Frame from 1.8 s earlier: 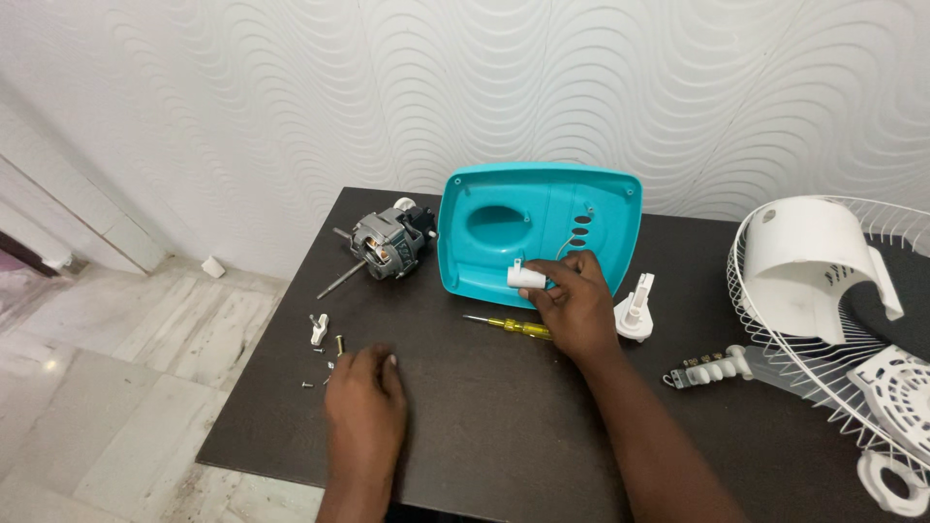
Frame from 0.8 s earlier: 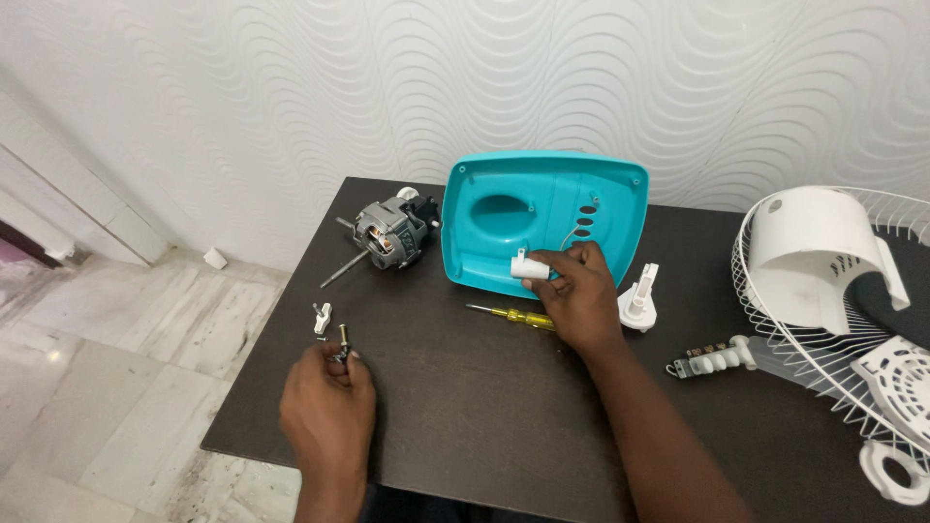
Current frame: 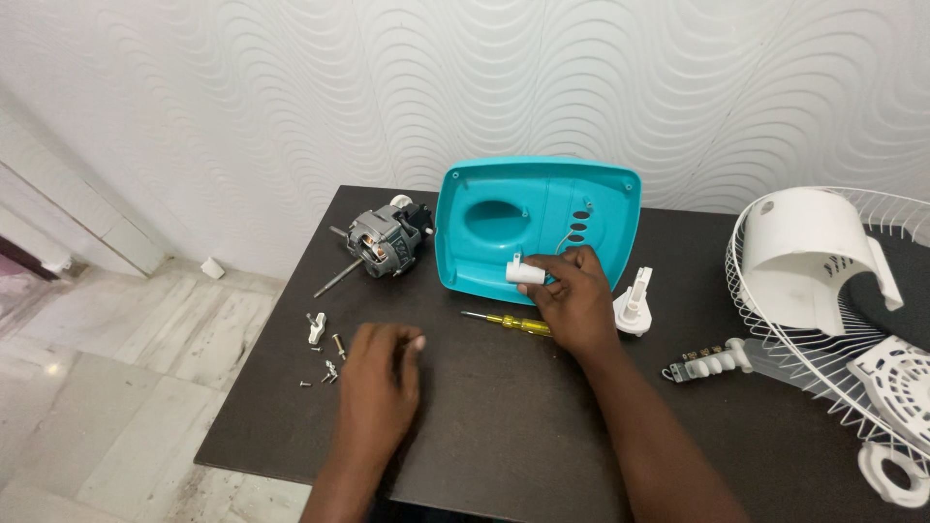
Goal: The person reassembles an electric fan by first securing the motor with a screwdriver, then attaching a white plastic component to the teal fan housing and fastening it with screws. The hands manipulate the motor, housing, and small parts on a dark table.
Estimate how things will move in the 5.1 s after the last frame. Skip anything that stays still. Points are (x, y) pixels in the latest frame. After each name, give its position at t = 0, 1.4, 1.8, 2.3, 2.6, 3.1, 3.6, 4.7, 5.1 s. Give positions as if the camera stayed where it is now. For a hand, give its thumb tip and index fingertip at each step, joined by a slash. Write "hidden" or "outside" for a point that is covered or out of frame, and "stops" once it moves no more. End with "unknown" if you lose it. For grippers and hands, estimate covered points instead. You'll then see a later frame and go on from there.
white cylindrical capacitor with wires: (525, 273) (530, 261) (540, 256) (544, 244) (541, 246) (535, 253) (534, 254) (538, 244) (532, 241)
left hand: (417, 341)/(412, 333) (509, 241)/(507, 240) (515, 250)/(513, 248) (518, 255)/(517, 254) (511, 249)/(512, 246) (497, 241)/(501, 243) (500, 240)/(505, 243) (516, 256)/(516, 252) (514, 255)/(512, 253)
right hand: (522, 290)/(525, 261) (527, 278)/(532, 242) (533, 270)/(567, 245) (539, 269)/(558, 230) (544, 271)/(545, 237) (546, 274)/(540, 245) (545, 272)/(541, 245) (546, 265)/(554, 240) (542, 261)/(552, 237)

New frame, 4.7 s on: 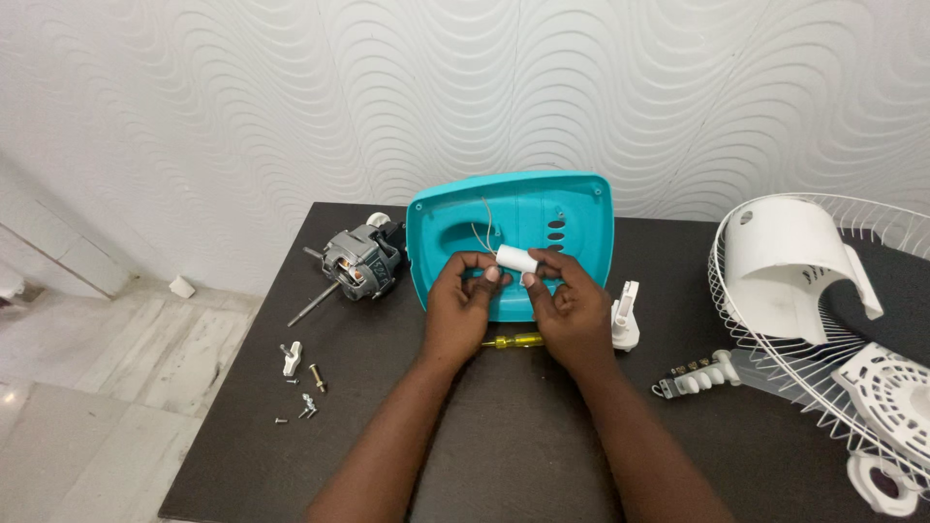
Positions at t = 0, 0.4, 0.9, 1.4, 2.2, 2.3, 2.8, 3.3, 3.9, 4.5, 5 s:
left hand: (495, 272)/(494, 268) (493, 272)/(490, 269) (498, 275)/(500, 270) (503, 282)/(498, 274) (510, 282)/(508, 270) (510, 283)/(508, 271) (512, 287)/(508, 278) stops

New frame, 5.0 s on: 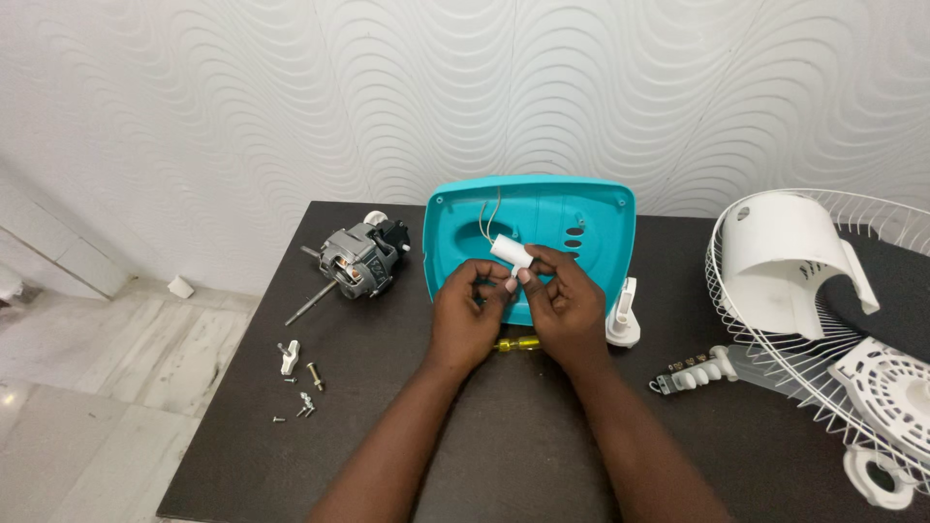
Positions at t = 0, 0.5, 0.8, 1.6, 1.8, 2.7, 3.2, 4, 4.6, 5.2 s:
white cylindrical capacitor with wires: (511, 253) (512, 252) (512, 253) (511, 252) (510, 252) (514, 245) (496, 262) stops
left hand: (513, 284)/(507, 279) (508, 279)/(503, 275) (507, 276)/(505, 277) (503, 275)/(507, 267) (502, 278)/(507, 268) (496, 295)/(493, 283) (511, 298)/(500, 283) (507, 284)/(487, 264) (507, 282)/(480, 267) (508, 284)/(480, 268)
right hand: (521, 275)/(529, 250) (523, 276)/(529, 250) (518, 282)/(529, 249) (515, 286)/(527, 247) (514, 284)/(527, 246) (513, 280)/(535, 246) (521, 280)/(529, 260) (519, 277)/(531, 268) stops

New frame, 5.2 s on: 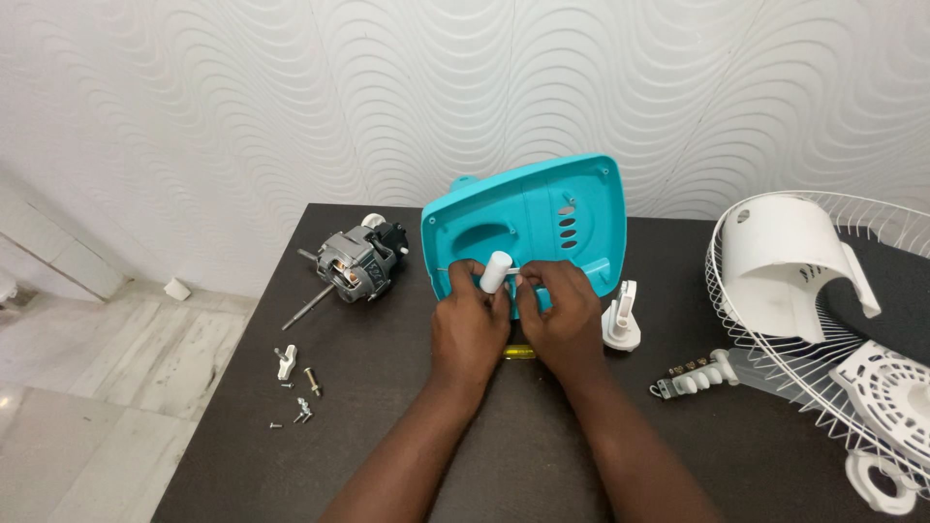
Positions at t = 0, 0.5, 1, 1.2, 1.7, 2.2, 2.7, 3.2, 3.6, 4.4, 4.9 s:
white cylindrical capacitor with wires: (496, 272) (495, 271) (496, 270) (496, 271) (495, 272) (490, 266) (475, 261) (478, 266) (474, 268) (475, 268) (470, 261)
teal plastic fan housing: (525, 238) (524, 237) (524, 238) (526, 238) (524, 238) (522, 236) (506, 234) (506, 236) (501, 234) (499, 231) (489, 230)
yellow screwdriver: (513, 352) (513, 352) (513, 352) (513, 352) (513, 352) (505, 345) (520, 296) (533, 282) (535, 287) (529, 290) (527, 294)
small silver screw: (516, 270) (517, 271) (516, 270) (517, 270) (518, 271) (513, 268) (499, 263) (501, 268) (497, 266) stops
left hand: (506, 287)/(477, 271) (504, 287)/(477, 272) (508, 290)/(483, 271) (507, 289)/(480, 273) (504, 289)/(477, 273) (500, 283)/(475, 261) (486, 275)/(465, 261) (486, 280)/(464, 266) (486, 278)/(457, 267) (485, 277)/(458, 269) (480, 276)/(459, 260)
right hand: (520, 280)/(525, 274) (516, 278)/(526, 272) (518, 279)/(524, 273) (517, 278)/(525, 272) (518, 286)/(528, 282) (500, 362)/(503, 341) (521, 303)/(533, 294) (532, 282)/(551, 278) (525, 291)/(529, 282) (518, 288)/(520, 278) (513, 294)/(513, 281)

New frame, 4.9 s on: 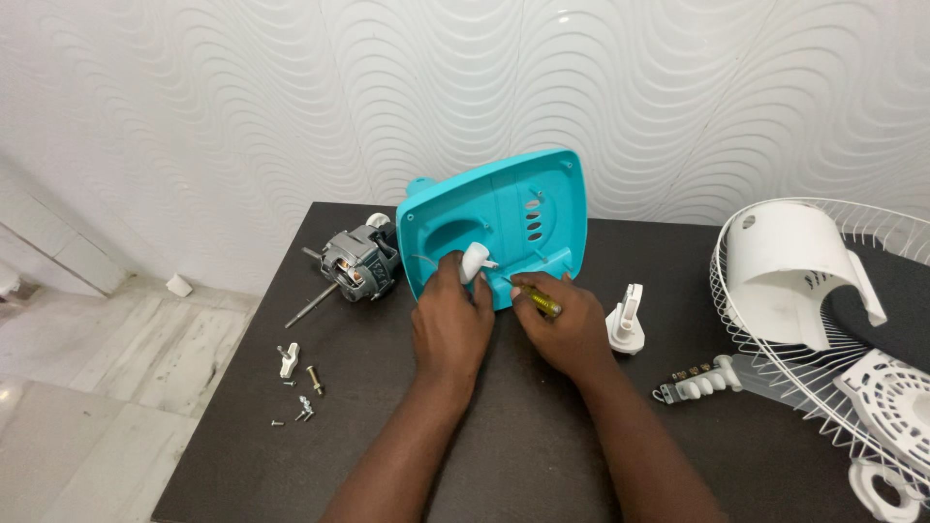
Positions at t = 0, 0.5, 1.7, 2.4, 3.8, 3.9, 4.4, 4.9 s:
left hand: (483, 277)/(462, 260) (481, 276)/(456, 260) (460, 285)/(467, 227) (463, 285)/(448, 232) (465, 284)/(459, 242) (465, 281)/(459, 239) stops
right hand: (515, 295)/(515, 282) (512, 299)/(511, 284) (517, 298)/(524, 286) (506, 298)/(522, 288) (495, 297)/(511, 286) (500, 301)/(514, 286) (505, 296)/(528, 303) (507, 308)/(519, 296)

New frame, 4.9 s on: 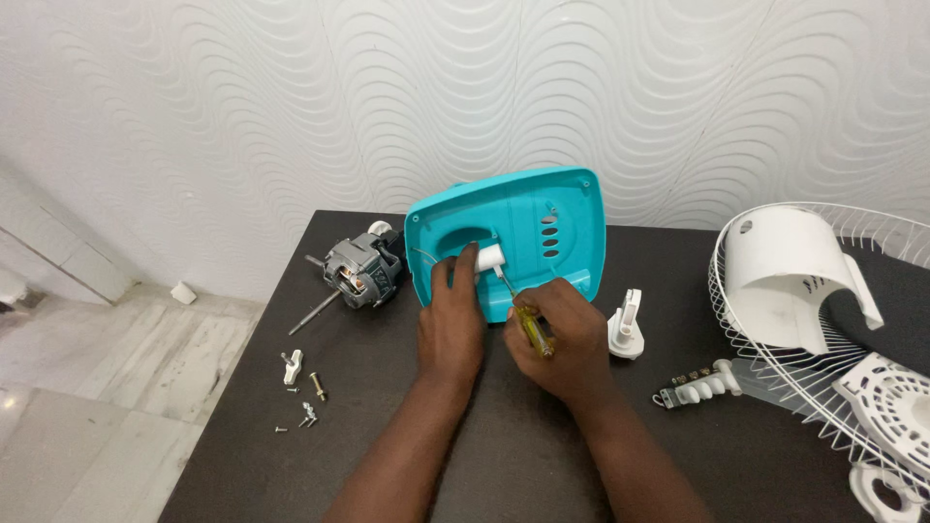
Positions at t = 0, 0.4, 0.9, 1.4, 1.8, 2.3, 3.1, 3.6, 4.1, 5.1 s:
left hand: (471, 288)/(469, 245) (472, 288)/(469, 246) (472, 285)/(472, 244) (471, 299)/(479, 242) (470, 295)/(478, 237) (473, 290)/(474, 240) (471, 288)/(469, 242) (472, 292)/(469, 242) (473, 274)/(462, 274) (489, 280)/(461, 250)
right hand: (510, 314)/(522, 302) (509, 313)/(519, 303) (505, 297)/(530, 302) (505, 302)/(522, 288) (510, 294)/(534, 288) (508, 299)/(530, 299) (509, 295)/(531, 297) (508, 299)/(525, 291) (510, 297)/(528, 295) (514, 304)/(524, 292)

